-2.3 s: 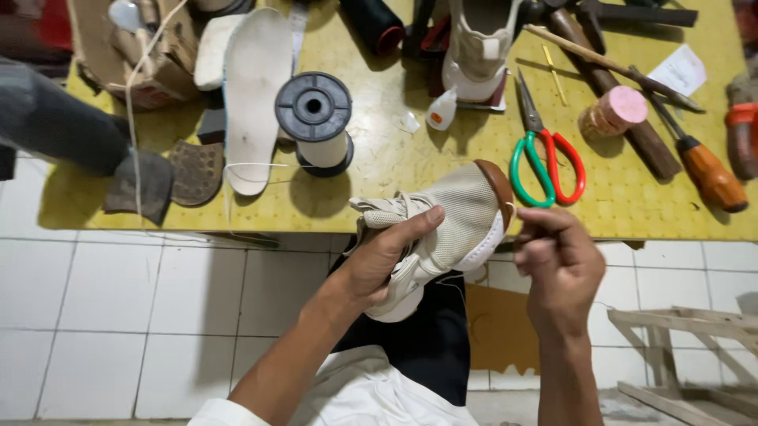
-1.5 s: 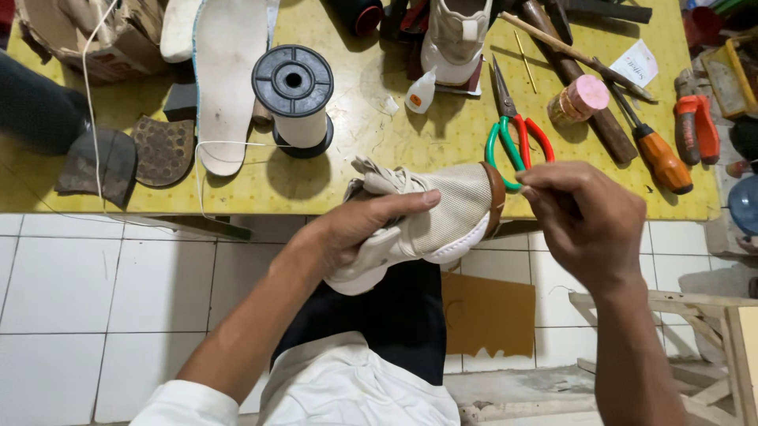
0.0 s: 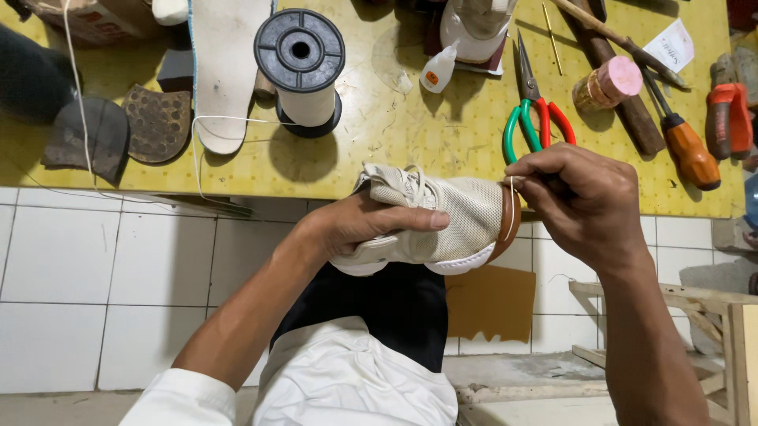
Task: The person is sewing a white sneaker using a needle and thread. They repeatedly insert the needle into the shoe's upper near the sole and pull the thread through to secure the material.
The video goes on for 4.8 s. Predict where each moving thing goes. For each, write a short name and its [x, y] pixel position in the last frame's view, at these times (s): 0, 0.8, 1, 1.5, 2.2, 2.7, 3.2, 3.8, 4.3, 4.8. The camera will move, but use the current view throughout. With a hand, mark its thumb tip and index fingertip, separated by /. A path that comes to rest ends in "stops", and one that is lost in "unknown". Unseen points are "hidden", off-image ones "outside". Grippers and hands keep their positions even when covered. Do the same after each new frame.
white mesh sneaker with brown toe: [432, 219] [426, 225] [411, 224] [375, 225] [382, 231] [378, 289] [411, 313] [395, 298] [389, 300] [388, 300]
white sewing thread: [512, 207] [501, 203] [492, 182] [445, 191] [480, 177] [459, 326] [321, 294] [339, 293] [314, 284] [335, 279]
left hand: [449, 229]/[464, 221] [439, 229]/[442, 218] [402, 221]/[412, 210] [351, 198]/[390, 197] [364, 205]/[394, 207] [405, 334]/[396, 320] [435, 344]/[422, 331] [331, 320]/[334, 298] [359, 328]/[356, 317] [336, 311]/[339, 296]
right hand: [512, 186]/[517, 181] [495, 176]/[494, 170] [482, 146]/[485, 139] [464, 159]/[465, 153] [513, 149]/[517, 146] [480, 344]/[481, 334] [463, 291]/[456, 281] [455, 258]/[435, 265] [445, 261]/[430, 274] [445, 261]/[431, 282]

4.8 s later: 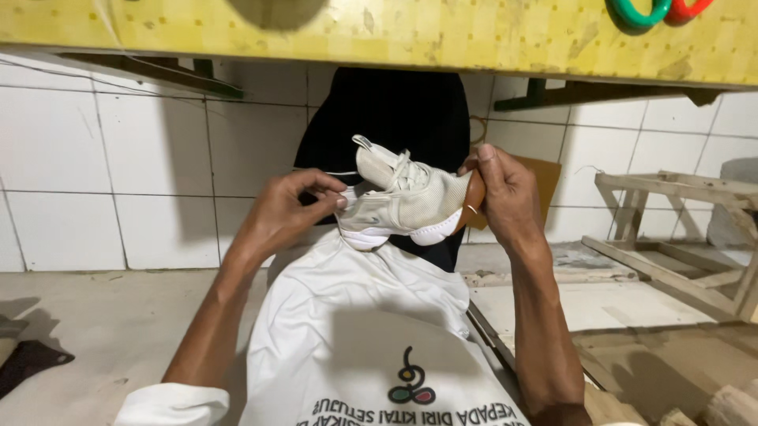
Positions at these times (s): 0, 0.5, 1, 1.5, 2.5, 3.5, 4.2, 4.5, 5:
white mesh sneaker with brown toe: [406, 199] [407, 200] [391, 200] [393, 205] [334, 262] [344, 253] [344, 242] [315, 261] [344, 248]
white sewing thread: [341, 174] [337, 199] [345, 192] [317, 175] [449, 217] [451, 222] [457, 216] [453, 214] [458, 208]
wooden-handled stitching awl: hidden hidden hidden hidden [411, 253] [426, 257] [430, 250] [418, 250] [416, 235]
left hand: [343, 211]/[347, 194] [312, 186]/[325, 211] [306, 146]/[303, 156] [275, 148]/[278, 168] [326, 304]/[346, 281] [370, 263]/[385, 261] [391, 264]/[384, 266] [392, 288]/[382, 272] [364, 221]/[374, 244]
right hand: [481, 152]/[460, 178] [483, 147]/[459, 170] [465, 181]/[464, 176] [458, 183]/[456, 181] [389, 282]/[385, 230] [408, 268]/[399, 240] [411, 258]/[408, 232] [399, 260]/[393, 231] [396, 242]/[389, 229]

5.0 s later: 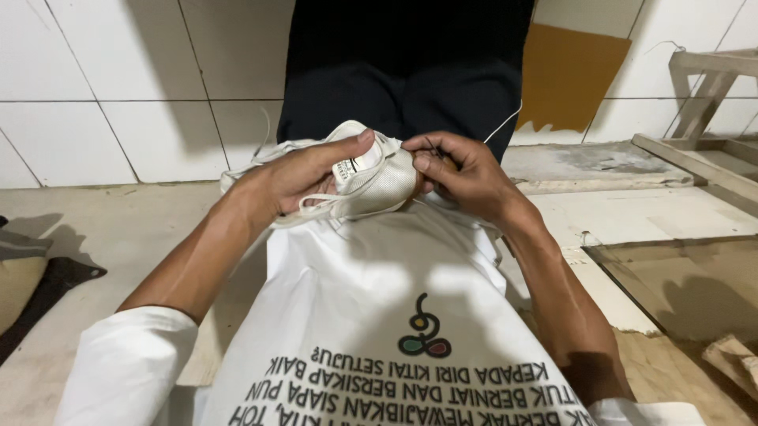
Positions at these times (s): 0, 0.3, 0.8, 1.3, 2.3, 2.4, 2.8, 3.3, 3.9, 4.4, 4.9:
white mesh sneaker with brown toe: [353, 178] [338, 176] [331, 183] [330, 181] [332, 179] [330, 179] [329, 177] [331, 178] [330, 179] [331, 180] [340, 180]
white sewing thread: [503, 123] [501, 131] [448, 139] [438, 128] [440, 127] [439, 125] [441, 124] [442, 126] [441, 127] [441, 126] [466, 81]
wooden-handled stitching awl: [443, 159] [432, 153] [496, 65] [479, 35] [484, 35] [484, 34] [485, 31] [488, 35] [487, 36] [487, 36] [432, 167]
left hand: [376, 143]/[390, 171] [349, 131]/[374, 161] [329, 127]/[367, 174] [324, 126]/[364, 169] [326, 127]/[363, 165] [323, 127]/[367, 168] [318, 118]/[371, 165] [320, 119]/[372, 167] [319, 120]/[372, 172] [323, 121]/[362, 177] [337, 135]/[374, 178]
right hand: [418, 168]/[409, 151] [406, 159]/[394, 150] [476, 51]/[477, 29] [459, 36]/[458, 24] [464, 33]/[461, 28] [464, 35]/[461, 29] [465, 33]/[463, 20] [468, 34]/[463, 29] [466, 36]/[465, 33] [466, 35]/[462, 28] [390, 216]/[386, 141]

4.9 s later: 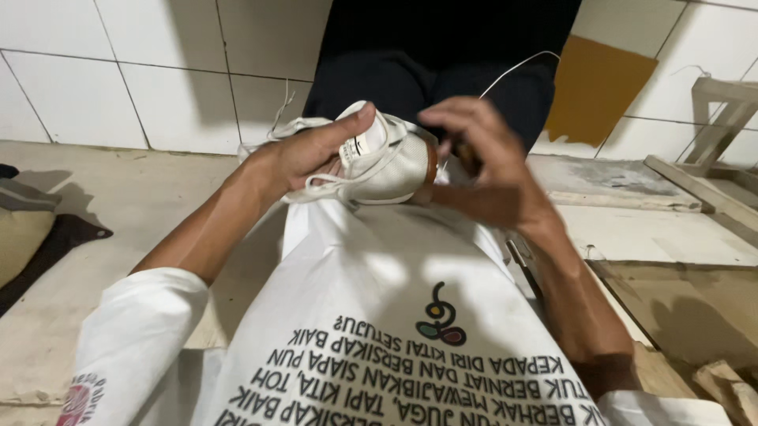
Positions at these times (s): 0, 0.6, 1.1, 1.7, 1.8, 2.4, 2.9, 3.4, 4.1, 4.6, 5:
white mesh sneaker with brown toe: [367, 160] [341, 172] [370, 166] [366, 163] stops
white sewing thread: [507, 72] [504, 89] [503, 82] [522, 123] [518, 119] [508, 102] [498, 146] [479, 142] stops
wooden-handled stitching awl: [465, 154] [437, 176] [462, 148] [493, 194] [495, 187] [476, 154] [492, 171] [506, 188] [483, 186] [467, 177] [479, 187]
left hand: [371, 114]/[400, 162] [371, 243]/[371, 213] [392, 159]/[405, 148] [379, 143]/[394, 136] [378, 142]/[394, 138] [375, 136]/[393, 142] [380, 154]/[396, 143] [378, 144]/[400, 151] stops
right hand: [416, 199]/[423, 123] [405, 203]/[400, 166] [439, 170]/[435, 142] [462, 197]/[449, 181] [468, 186]/[455, 177] [441, 129]/[431, 130] [551, 137]/[546, 135] [502, 193]/[491, 167] [461, 184]/[448, 165] [474, 181]/[449, 159] [454, 187]/[450, 166]

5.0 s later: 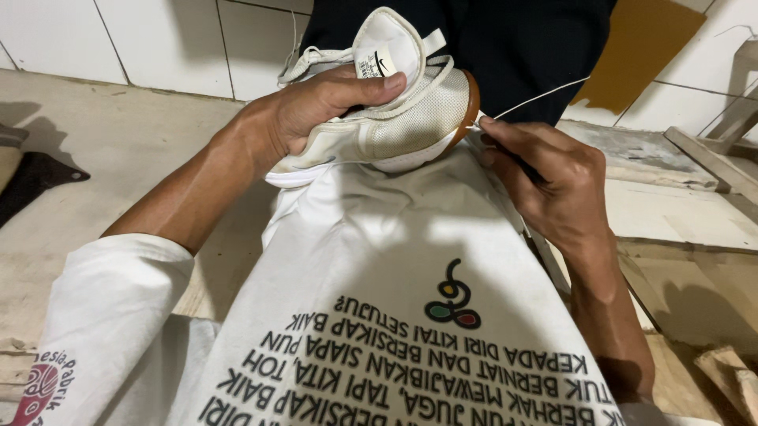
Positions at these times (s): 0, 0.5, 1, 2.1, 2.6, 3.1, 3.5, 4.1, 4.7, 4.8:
wooden-handled stitching awl: [519, 157] [514, 151] [519, 145] [505, 144] [507, 143] [521, 151] stops
left hand: [402, 90]/[425, 101] [405, 87]/[427, 105] [404, 89]/[427, 104] [404, 89]/[429, 109] [404, 90]/[430, 95] [419, 114]/[433, 108] [410, 109]/[429, 100] [414, 107]/[433, 103] [433, 111]/[434, 116] [436, 116]/[436, 120]
right hand: [488, 155]/[487, 129] [502, 152]/[488, 124] [512, 154]/[501, 126] [513, 153]/[488, 124] [513, 151]/[488, 122] [511, 158]/[496, 135] [506, 157]/[485, 127] [514, 160]/[500, 123] [511, 144]/[503, 144] [510, 143]/[502, 144]

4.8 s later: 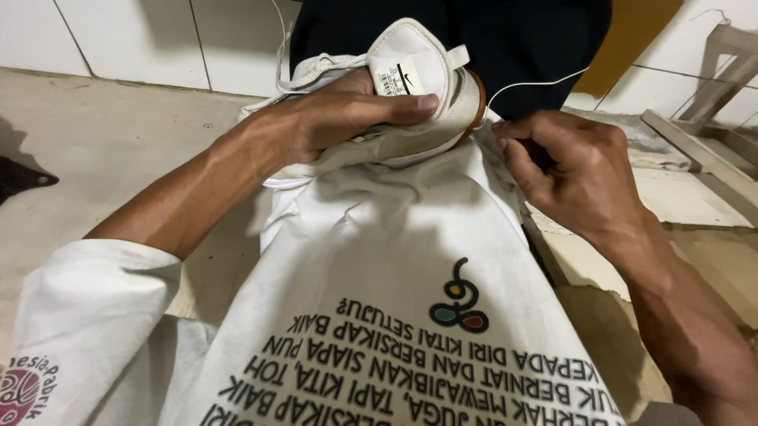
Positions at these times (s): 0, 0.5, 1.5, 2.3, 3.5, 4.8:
white mesh sneaker with brown toe: [385, 127] [384, 130] [383, 113] [383, 121] [387, 130] [397, 113]
white sewing thread: [531, 83] [525, 86] [544, 96] [538, 95] [530, 83] [535, 86]
wooden-handled stitching awl: [525, 144] [514, 142] [532, 137] [531, 142] [526, 143] [495, 137]
left hand: [438, 115]/[438, 121] [436, 120]/[438, 121] [412, 90]/[434, 99] [419, 102]/[434, 97] [448, 124]/[445, 127] [444, 148]/[454, 131]
right hand: [513, 143]/[504, 144] [510, 142]/[493, 140] [519, 134]/[494, 123] [508, 152]/[495, 131] [517, 147]/[507, 143] [484, 140]/[480, 135]

